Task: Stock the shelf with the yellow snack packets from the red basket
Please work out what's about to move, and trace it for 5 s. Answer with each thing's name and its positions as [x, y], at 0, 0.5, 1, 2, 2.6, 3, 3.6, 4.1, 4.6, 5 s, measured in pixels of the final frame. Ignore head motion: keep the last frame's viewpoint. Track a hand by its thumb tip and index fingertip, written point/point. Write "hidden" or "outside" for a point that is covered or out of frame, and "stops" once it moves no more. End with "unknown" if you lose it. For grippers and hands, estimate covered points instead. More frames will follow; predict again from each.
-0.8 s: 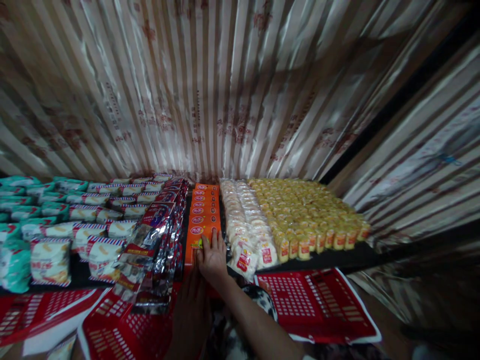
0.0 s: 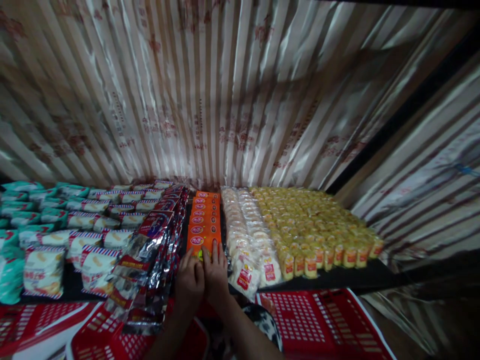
left hand: [197, 262]/[201, 259] [198, 214]/[196, 210] [199, 215]/[195, 209] [218, 272]/[222, 261] [248, 303]/[248, 287] [252, 295]/[245, 285] [252, 286]/[246, 274] [258, 291]/[247, 279] [335, 312]/[336, 289] [394, 297]/[391, 277]
right hand: [200, 262]/[203, 247] [200, 260]/[204, 247] [199, 261]/[204, 247] [219, 274]/[215, 259] [259, 298]/[248, 284] [271, 306]/[258, 295] [278, 306]/[265, 285] [330, 325]/[311, 310] [372, 266]/[361, 248] [359, 232]/[351, 219]

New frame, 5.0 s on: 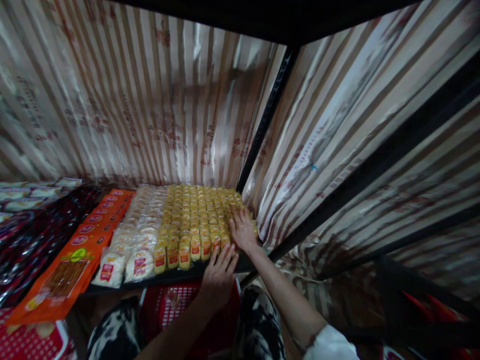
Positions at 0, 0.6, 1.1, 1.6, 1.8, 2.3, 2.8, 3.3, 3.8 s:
left hand: [235, 273]/[239, 256] [240, 267]/[241, 247] [185, 274]/[187, 254] [171, 272]/[171, 255] [169, 270]/[171, 255] [185, 276]/[184, 257] [182, 280]/[181, 259] [185, 279]/[183, 257] [183, 275]/[183, 254]
right hand: [232, 220]/[234, 210] [228, 214]/[230, 205] [197, 225]/[195, 217] [177, 245]/[174, 231] [177, 245]/[174, 231] [177, 244]/[174, 231] [177, 240]/[173, 231] [173, 230]/[172, 220] [163, 226]/[167, 215]

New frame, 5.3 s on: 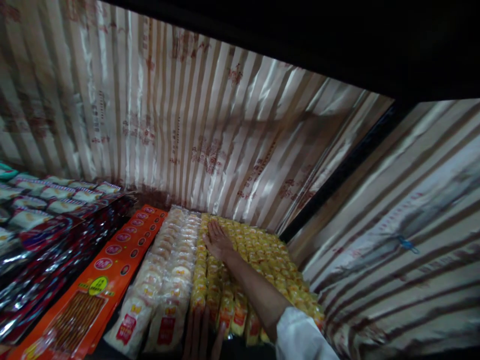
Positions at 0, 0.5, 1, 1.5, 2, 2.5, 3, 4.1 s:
bunch of yellow snack packets: [245, 268] [244, 268] [244, 268] [247, 268] [249, 278] [248, 275] [249, 281] [248, 276]
right hand: [203, 233]/[210, 224] [202, 227]/[207, 219] [209, 226]/[212, 216] outside/[220, 328] [220, 354]/[211, 313] [211, 340]/[206, 310] [233, 350]/[221, 323] [230, 260]/[230, 246]

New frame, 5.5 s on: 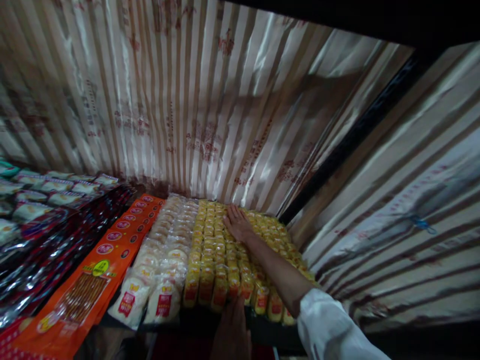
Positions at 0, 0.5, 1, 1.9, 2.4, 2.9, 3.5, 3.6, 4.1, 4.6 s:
left hand: [241, 329]/[246, 308] [238, 330]/[246, 309] [244, 340]/[252, 318] [285, 359]/[284, 323] [286, 358]/[285, 321] [285, 355]/[286, 320] [286, 354]/[287, 319] [286, 355]/[287, 319] [283, 352]/[284, 320] [282, 353]/[285, 322]
right hand: [223, 220]/[228, 211] [220, 217]/[225, 210] [280, 260]/[273, 243] [301, 308]/[288, 286] [248, 253]/[248, 238] [245, 239]/[245, 227] [238, 226]/[241, 217] [238, 225]/[241, 216] [248, 226]/[249, 215] [297, 339]/[289, 319]

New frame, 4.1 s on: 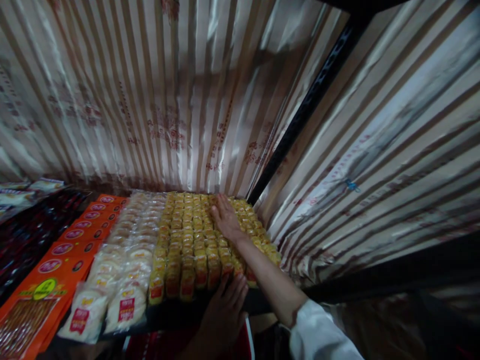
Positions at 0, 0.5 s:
right hand: [214, 209]/[217, 199] [259, 300]/[254, 285]

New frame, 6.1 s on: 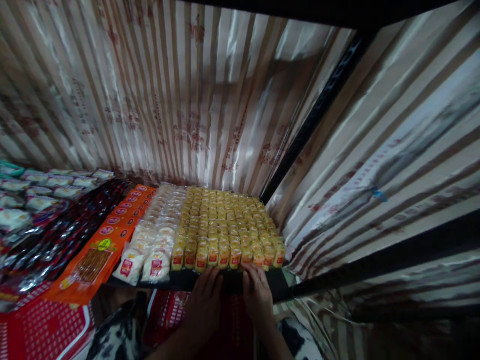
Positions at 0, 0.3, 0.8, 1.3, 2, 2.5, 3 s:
left hand: [215, 296]/[222, 280] [193, 288]/[205, 272] [227, 310]/[238, 294] [261, 301]/[263, 277] [257, 292]/[264, 271] stops
right hand: [247, 273]/[241, 264] [235, 265]/[229, 256] [256, 237]/[253, 225] [279, 243]/[275, 230] [233, 220]/[239, 211] [224, 212]/[231, 205] [226, 206]/[233, 199]

